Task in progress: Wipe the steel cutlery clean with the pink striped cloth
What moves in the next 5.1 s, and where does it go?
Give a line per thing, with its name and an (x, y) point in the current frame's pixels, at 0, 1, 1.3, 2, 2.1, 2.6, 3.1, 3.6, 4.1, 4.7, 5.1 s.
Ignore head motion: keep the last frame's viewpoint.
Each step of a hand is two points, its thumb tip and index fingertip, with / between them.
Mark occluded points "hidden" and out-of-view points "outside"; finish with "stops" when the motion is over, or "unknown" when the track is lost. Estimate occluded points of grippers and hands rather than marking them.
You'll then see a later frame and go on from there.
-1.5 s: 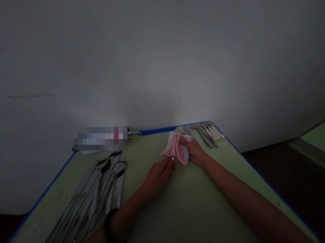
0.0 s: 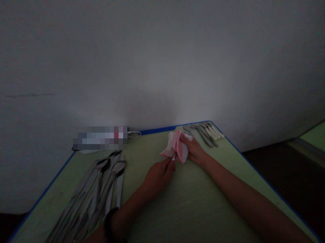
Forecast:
pink striped cloth: (176, 145) (176, 147) (175, 145) (162, 151) stops
shiny steel spoon: (177, 153) (177, 153) (176, 151) (161, 161) (161, 161) (161, 160) (159, 162) stops
left hand: (174, 162)/(174, 173) (174, 163)/(174, 173) (173, 162)/(173, 170) (158, 171)/(158, 171) stops
right hand: (181, 136)/(179, 139) (179, 140)/(179, 140) (180, 138)/(177, 140) (168, 143)/(167, 143) (166, 144)/(166, 145) (167, 139)/(167, 140) (169, 143)/(167, 140) (166, 143)/(165, 142) (167, 142)/(166, 143) (167, 146)/(165, 137) (166, 144)/(164, 138)

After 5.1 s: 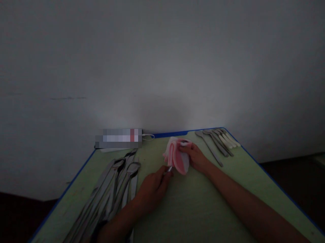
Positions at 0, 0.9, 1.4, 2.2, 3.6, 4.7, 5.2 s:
pink striped cloth: (176, 154) (177, 152) (170, 154) (173, 144) (176, 147) (173, 150) (185, 135)
shiny steel spoon: (172, 167) (172, 166) (171, 164) (170, 161) (172, 160) (174, 163) (182, 153)
left hand: (169, 174)/(171, 178) (169, 174)/(171, 178) (169, 172)/(171, 175) (168, 168)/(171, 177) (170, 170)/(170, 183) (171, 172)/(172, 186) (170, 175)/(178, 177)
right hand: (180, 149)/(177, 142) (185, 141)/(179, 146) (178, 146)/(173, 148) (181, 145)/(180, 137) (186, 140)/(181, 148) (182, 143)/(176, 151) (194, 129)/(188, 132)

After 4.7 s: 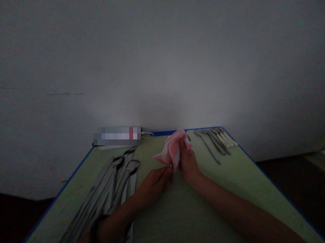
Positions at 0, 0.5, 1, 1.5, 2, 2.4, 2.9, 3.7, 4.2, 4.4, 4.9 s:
pink striped cloth: (173, 148) (185, 134) (181, 140) (183, 164) (192, 176) (200, 175) (206, 172) (201, 173) (209, 165) (200, 171) (184, 173)
shiny steel spoon: (174, 161) (181, 151) (179, 154) (183, 154) (185, 170) (189, 170) (189, 166) (189, 166) (195, 157) (194, 162) (189, 163)
left hand: (171, 169)/(171, 183) (170, 172)/(177, 174) (171, 173)/(175, 183) (160, 160)/(164, 165) (165, 161)/(167, 176) (167, 166)/(171, 176) (167, 166)/(170, 175) (168, 164)/(173, 176) (173, 171)/(173, 158) (173, 175)/(171, 158) (177, 179)/(178, 173)
right hand: (182, 141)/(175, 149) (193, 128)/(188, 131) (189, 135)/(183, 143) (178, 155)/(183, 159) (186, 171)/(192, 174) (192, 171)/(202, 172) (197, 166)/(207, 169) (191, 168)/(205, 171) (200, 162)/(212, 160) (191, 167)/(204, 165) (176, 165)/(192, 170)

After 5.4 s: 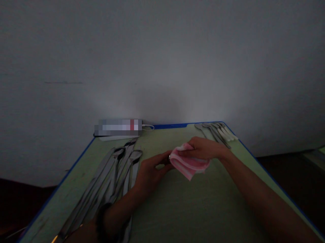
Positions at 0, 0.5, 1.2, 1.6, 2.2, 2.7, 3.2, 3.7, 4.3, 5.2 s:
pink striped cloth: (188, 163) (195, 163) (190, 165) (205, 152) (187, 158) stops
shiny steel spoon: (190, 154) (192, 154) (191, 156) (184, 147) (175, 140) (215, 122) (208, 133) stops
left hand: (174, 165)/(175, 154) (175, 165)/(174, 151) (176, 169)/(178, 162) (164, 152)/(162, 142) (157, 148)/(157, 144) (173, 164)/(178, 156) (171, 166)/(178, 161) stops
right hand: (180, 156)/(195, 159) (187, 158)/(200, 160) (180, 157)/(196, 160) (197, 146)/(210, 151) (180, 143)/(184, 134) (215, 124)/(214, 127) (207, 133)/(207, 135) (203, 134)/(205, 134) (203, 134)/(204, 134) (205, 132)/(205, 134)

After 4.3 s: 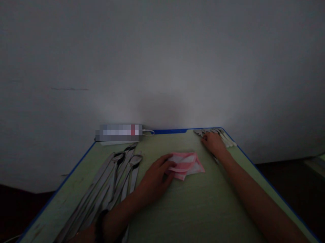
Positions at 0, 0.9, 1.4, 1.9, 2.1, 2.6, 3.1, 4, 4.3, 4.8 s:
shiny steel spoon: (205, 139) (205, 138) (215, 137) (215, 139) (214, 140) (213, 140) (213, 139) (204, 143) (208, 141) (206, 143)
right hand: (203, 139)/(203, 139) (205, 138)/(204, 140) (215, 132)/(215, 132) (213, 136)/(212, 137) (211, 138)/(212, 137) (211, 138)/(213, 139) (210, 137)/(212, 139) (199, 139)/(200, 143) (205, 137)/(206, 139) (204, 138)/(204, 139)

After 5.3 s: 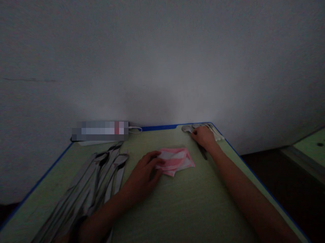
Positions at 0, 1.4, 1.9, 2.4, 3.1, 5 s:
left hand: (160, 170)/(165, 164) (159, 169)/(164, 164) (160, 169)/(165, 164) (160, 169)/(165, 164) (160, 169)/(165, 164) (171, 155)/(176, 148)
right hand: (193, 133)/(194, 135) (194, 139)/(197, 138) (191, 136)/(196, 141) (195, 138)/(201, 139) (196, 136)/(198, 135) (194, 139)/(197, 139)

